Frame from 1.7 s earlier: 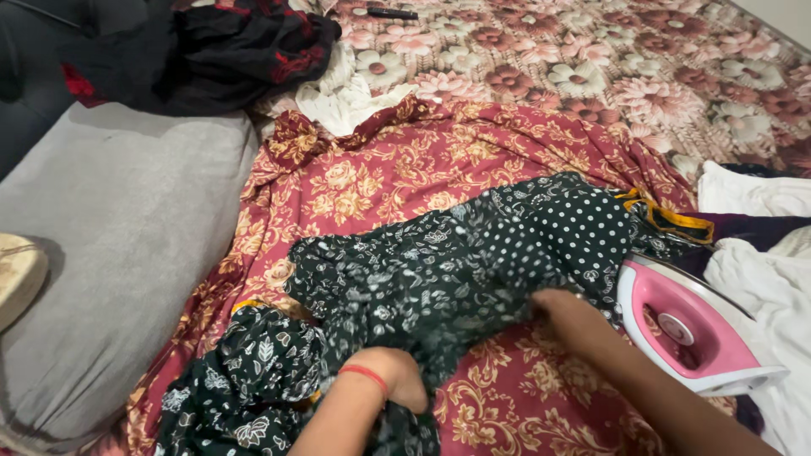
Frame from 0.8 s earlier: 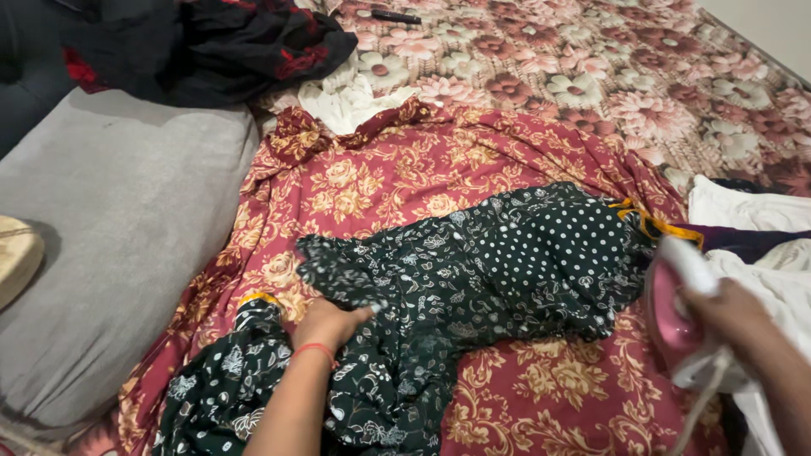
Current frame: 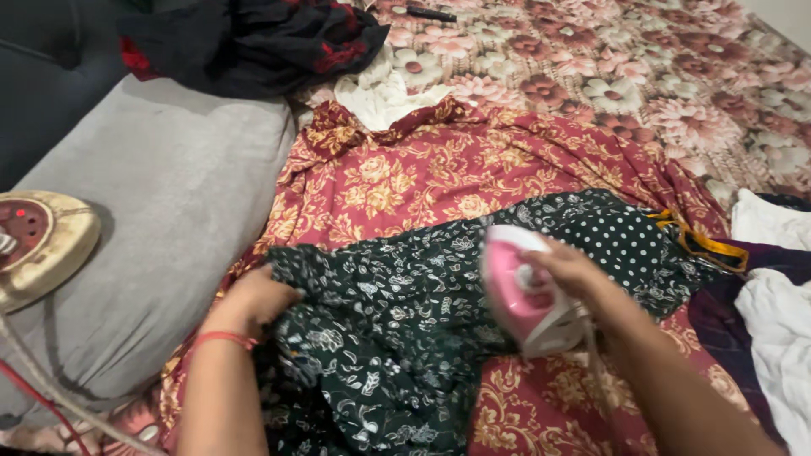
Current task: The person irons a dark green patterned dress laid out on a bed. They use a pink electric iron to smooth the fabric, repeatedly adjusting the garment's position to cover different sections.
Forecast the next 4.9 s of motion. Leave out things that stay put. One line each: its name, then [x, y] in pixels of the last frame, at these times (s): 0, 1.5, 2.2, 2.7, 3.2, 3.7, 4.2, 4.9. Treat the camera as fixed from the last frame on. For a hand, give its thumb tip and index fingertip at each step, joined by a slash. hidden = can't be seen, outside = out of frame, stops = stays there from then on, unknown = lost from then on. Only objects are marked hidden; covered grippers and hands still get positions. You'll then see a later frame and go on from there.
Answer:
pink and white electric iron: [532, 291] [410, 281] [406, 268] [484, 239] [366, 235] [362, 299] [327, 281] [455, 231]
dark green patterned dress: [431, 304] [482, 272] [485, 258] [420, 297] [414, 302] [449, 265] [451, 265] [415, 295]
left hand: [302, 294]/[295, 275] [292, 299]/[292, 264] [316, 269]/[318, 262] [298, 286]/[268, 277] [285, 248]/[273, 242] [284, 260]/[266, 241] [274, 271]/[269, 259] [279, 263]/[256, 252]
right hand: [521, 258]/[517, 242] [402, 250]/[402, 229] [401, 242]/[403, 227] [489, 248]/[460, 215] [384, 239]/[356, 211] [371, 297]/[364, 259] [339, 289]/[331, 246] [471, 231]/[445, 202]

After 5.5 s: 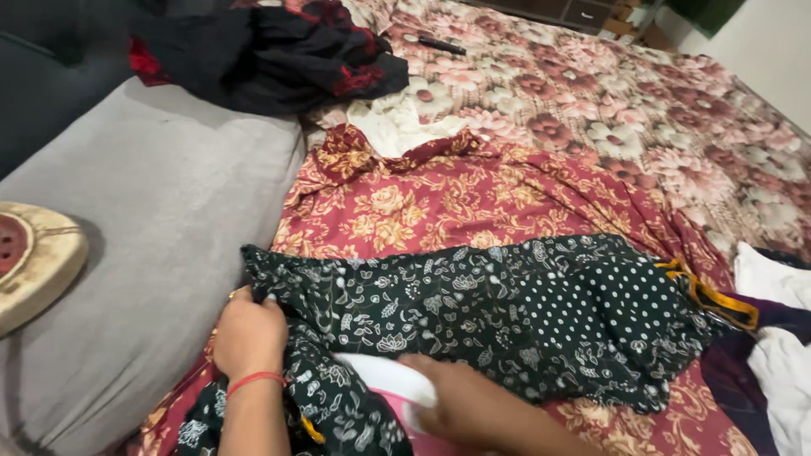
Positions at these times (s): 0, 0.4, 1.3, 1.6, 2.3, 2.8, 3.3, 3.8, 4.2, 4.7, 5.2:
pink and white electric iron: [405, 400] [535, 279] [461, 298] [412, 337] [320, 290] [543, 283] [588, 410] [379, 385] [423, 406] [365, 396] [410, 439]
dark green patterned dress: [456, 317] [437, 335] [408, 336] [485, 295] [466, 305] [440, 331] [445, 329] [470, 321] [462, 317] [467, 328] [443, 320]
left hand: [269, 297]/[248, 289] [271, 297]/[246, 292] [262, 291]/[243, 295] [272, 293]/[250, 297] [294, 297]/[272, 293] [307, 301]/[266, 285] [301, 330]/[261, 294] [274, 356]/[255, 310] [276, 359]/[255, 313] [298, 346]/[264, 335] [283, 351]/[263, 326]
right hand: [424, 409]/[406, 361] [532, 271]/[538, 255] [459, 284]/[455, 267] [417, 317]/[415, 300] [323, 289]/[329, 272] [539, 274]/[549, 271] [584, 406]/[573, 386] [389, 380]/[382, 360] [421, 389]/[427, 371] [354, 378]/[356, 361] [407, 430]/[398, 406]

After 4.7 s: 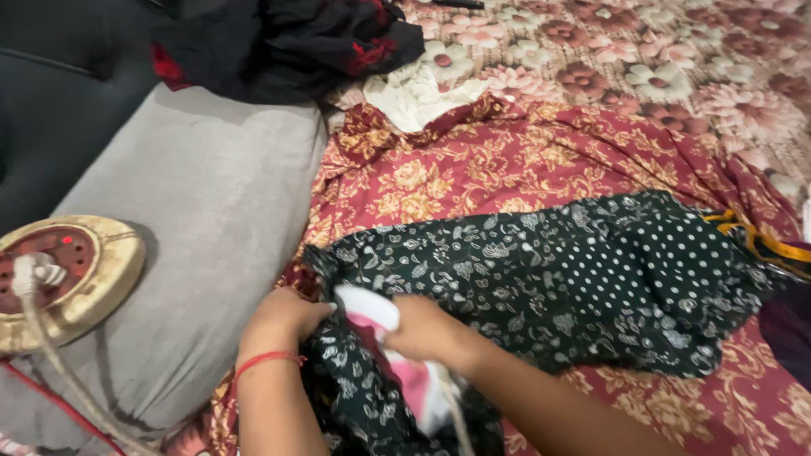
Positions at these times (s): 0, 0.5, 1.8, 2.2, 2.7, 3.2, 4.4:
pink and white electric iron: [398, 355] [443, 391] [472, 295] [366, 303] [630, 256] [766, 391] [789, 351]
dark green patterned dress: [494, 285] [470, 279] [421, 324] [489, 280] [466, 304] [470, 289] [469, 306]
left hand: [331, 313]/[300, 306] [318, 319]/[298, 298] [305, 301]/[298, 287] [328, 295]/[309, 290] [323, 291]/[304, 275] [320, 260]/[296, 242] [357, 296]/[353, 291]
right hand: [386, 339]/[387, 323] [439, 384]/[430, 362] [472, 283]/[472, 269] [371, 289]/[379, 276] [627, 243]/[636, 248] [767, 376]/[783, 366] [679, 258]/[663, 244]

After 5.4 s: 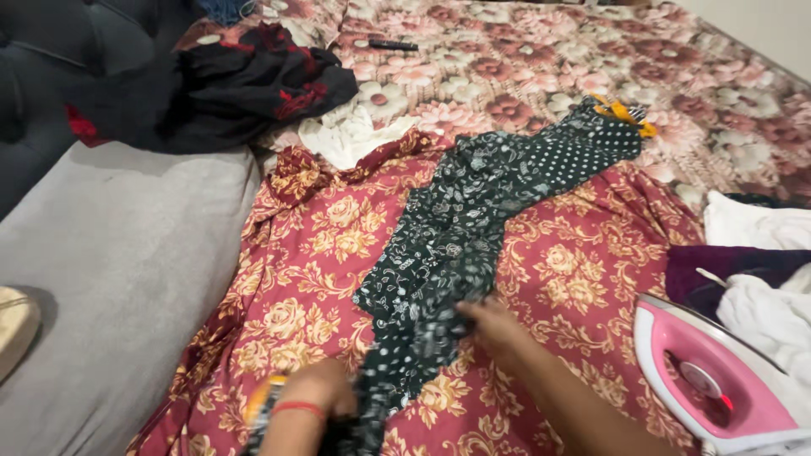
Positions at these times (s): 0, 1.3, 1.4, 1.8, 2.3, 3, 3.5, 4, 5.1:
pink and white electric iron: [712, 380] [712, 380] [712, 380] [712, 380] [712, 380] [710, 366] [761, 384] [553, 343] [480, 283]
dark green patterned dress: [450, 241] [472, 269] [472, 270] [470, 273] [474, 277] [462, 284] [448, 276] [433, 268] [423, 275]
left hand: [355, 414]/[344, 384] [337, 294]/[320, 270] [342, 298]/[315, 270] [474, 386]/[489, 366] [491, 441]/[499, 401] outside [531, 391]/[515, 351] [447, 372]/[425, 374] [294, 312]/[299, 319]
right hand: [470, 301]/[469, 307] [601, 372]/[586, 344] [597, 374]/[584, 343] [590, 375]/[581, 350] [620, 377]/[616, 353] [668, 405]/[666, 375] [805, 373]/[792, 376] [569, 317]/[566, 330] [460, 260]/[477, 267]

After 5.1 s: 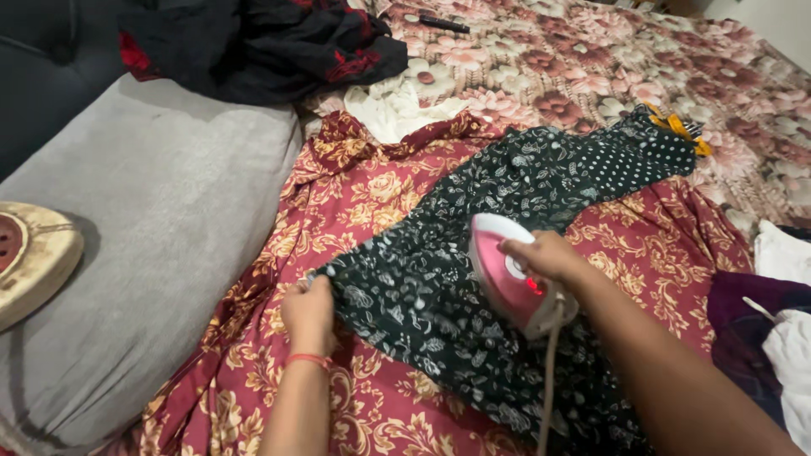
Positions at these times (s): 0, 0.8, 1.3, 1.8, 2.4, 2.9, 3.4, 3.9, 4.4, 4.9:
pink and white electric iron: [517, 275] [401, 287] [464, 250] [474, 288] [377, 327] [467, 292] [581, 374] [403, 373] [547, 387] [371, 368]
dark green patterned dress: [456, 260] [495, 253] [504, 217] [489, 222] [489, 266] [483, 213] [475, 254] [477, 260] [476, 253] [470, 264]
left hand: [323, 279]/[326, 287] [336, 281]/[323, 282] [341, 304]/[324, 289] [336, 281]/[318, 277] [341, 294]/[327, 286] [359, 299]/[341, 301] [306, 257]/[322, 252] [309, 267]/[315, 268] [296, 258]/[301, 275] [305, 273]/[293, 275]
right hand: [500, 249]/[513, 259] [405, 243]/[411, 239] [456, 221]/[461, 229] [465, 257]/[471, 276] [378, 271]/[373, 286] [460, 259]/[463, 264] [574, 347]/[572, 360] [390, 356]/[394, 354] [543, 389]/[529, 375] [361, 355]/[379, 358]

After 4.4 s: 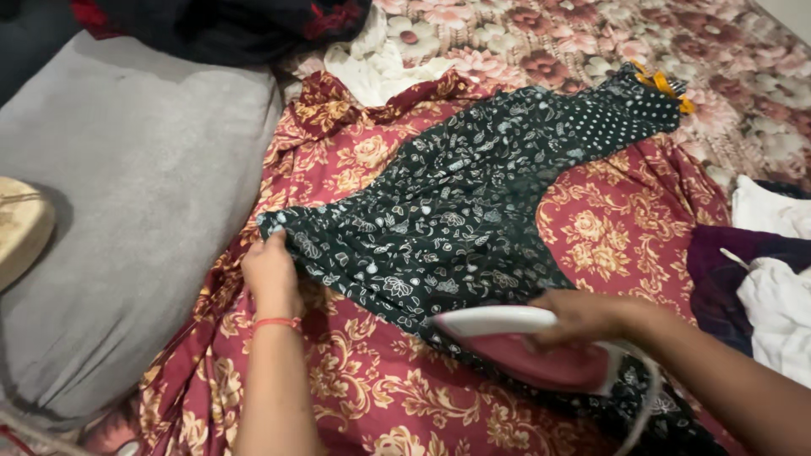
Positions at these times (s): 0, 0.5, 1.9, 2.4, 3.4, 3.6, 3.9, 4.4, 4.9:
pink and white electric iron: [535, 347] [360, 336] [550, 266] [506, 299] [526, 299] [501, 286] [442, 245] [466, 300] [416, 276]
dark green patterned dress: [463, 222] [457, 232] [458, 249] [456, 226] [449, 226] [444, 219] [468, 198] [457, 217] [459, 206]
left hand: [279, 232]/[284, 249] [288, 246]/[276, 248] [475, 353]/[466, 355] [385, 287]/[353, 253] [376, 202]/[353, 176] [375, 168]/[355, 145] [374, 169]/[335, 130] [345, 283]/[313, 292] [313, 234]/[316, 230]
right hand: [531, 350]/[517, 338] [350, 325]/[368, 329] [538, 242]/[538, 257] [505, 282]/[510, 279] [532, 268]/[532, 283] [502, 258]/[503, 271] [440, 215]/[441, 225] [454, 272]/[455, 280] [411, 236]/[412, 249]

